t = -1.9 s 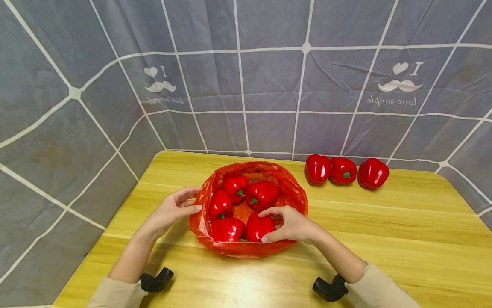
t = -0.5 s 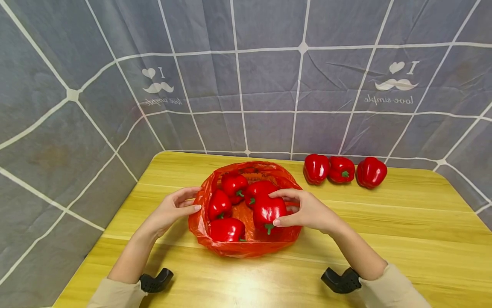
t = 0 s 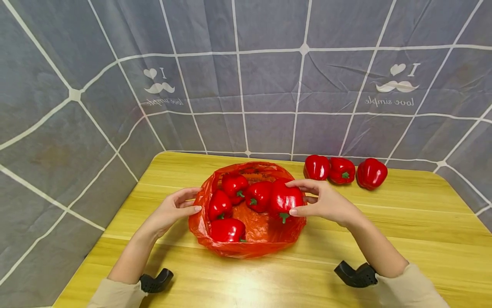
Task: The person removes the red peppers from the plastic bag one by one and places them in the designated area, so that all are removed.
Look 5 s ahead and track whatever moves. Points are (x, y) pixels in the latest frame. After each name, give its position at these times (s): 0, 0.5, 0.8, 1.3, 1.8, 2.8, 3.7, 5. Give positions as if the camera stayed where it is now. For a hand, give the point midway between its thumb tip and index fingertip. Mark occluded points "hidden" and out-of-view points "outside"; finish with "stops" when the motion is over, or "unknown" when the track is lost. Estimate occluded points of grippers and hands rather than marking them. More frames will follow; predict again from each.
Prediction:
red bell pepper: (286, 198) (312, 182) (325, 188) (332, 203) (328, 209) (322, 200) stops
right hand: (286, 199) (314, 181) (329, 185) (336, 201) (331, 206) (324, 195) (327, 189) (280, 197)

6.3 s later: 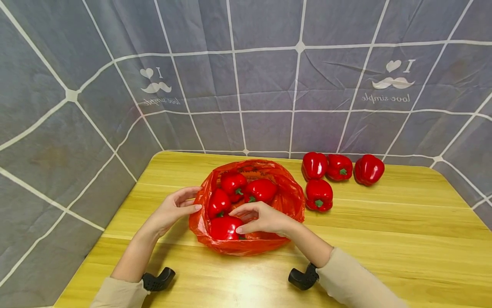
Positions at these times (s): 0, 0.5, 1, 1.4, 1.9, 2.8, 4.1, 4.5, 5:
red bell pepper: (226, 228) (226, 229) (226, 229) (227, 229) (235, 228) (249, 207) (305, 180) (322, 180) (342, 177)
right hand: (231, 224) (227, 225) (227, 226) (229, 226) (238, 223) (254, 201) (315, 176) (333, 176) (354, 178)

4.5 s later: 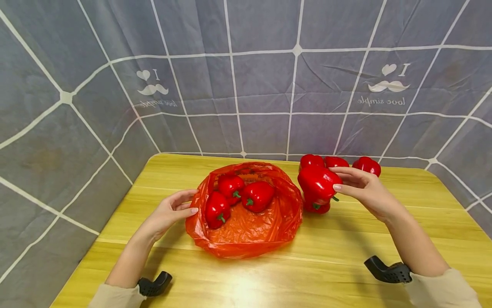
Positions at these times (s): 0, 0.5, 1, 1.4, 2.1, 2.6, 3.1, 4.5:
red bell pepper: (319, 182) (339, 179) (354, 191) (355, 196) (345, 196) stops
right hand: (330, 179) (351, 180) (365, 190) (366, 195) (353, 193) (350, 190) (358, 184) (271, 190)

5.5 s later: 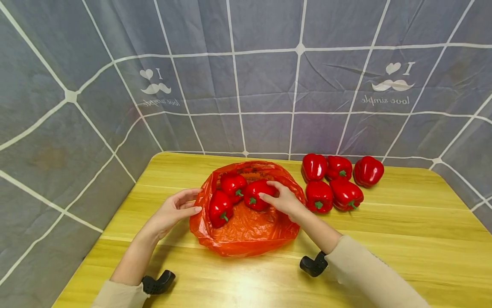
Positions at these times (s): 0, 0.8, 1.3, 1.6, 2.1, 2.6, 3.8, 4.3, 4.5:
red bell pepper: (259, 195) (254, 200) (253, 205) (252, 205) (255, 205) (259, 202) (288, 191) (317, 182) (327, 183)
right hand: (261, 189) (254, 197) (253, 202) (252, 203) (255, 202) (260, 200) (293, 187) (323, 179) (335, 179)

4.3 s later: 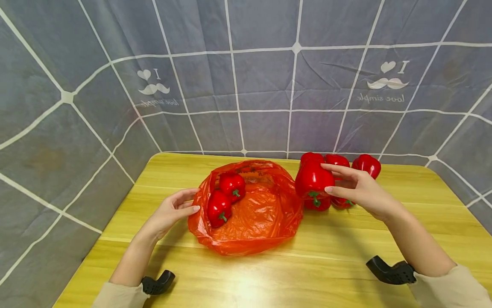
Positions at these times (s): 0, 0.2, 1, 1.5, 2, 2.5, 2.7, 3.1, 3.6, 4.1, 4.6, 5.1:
red bell pepper: (314, 181) (324, 182) (358, 181) (373, 186) (382, 193) (384, 198) (383, 201) (378, 202) (375, 198) (373, 196) stops
right hand: (320, 178) (332, 178) (365, 180) (380, 183) (390, 190) (395, 199) (394, 201) (389, 202) (385, 198) (383, 194) (384, 192) (394, 185)

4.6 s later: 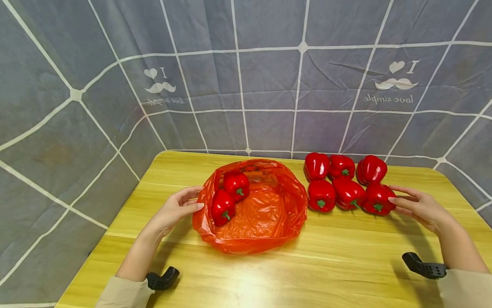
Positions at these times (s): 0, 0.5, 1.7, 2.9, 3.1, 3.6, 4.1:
right hand: (390, 195) (400, 188) (296, 160) (242, 176) (241, 176) (237, 178) (236, 178)

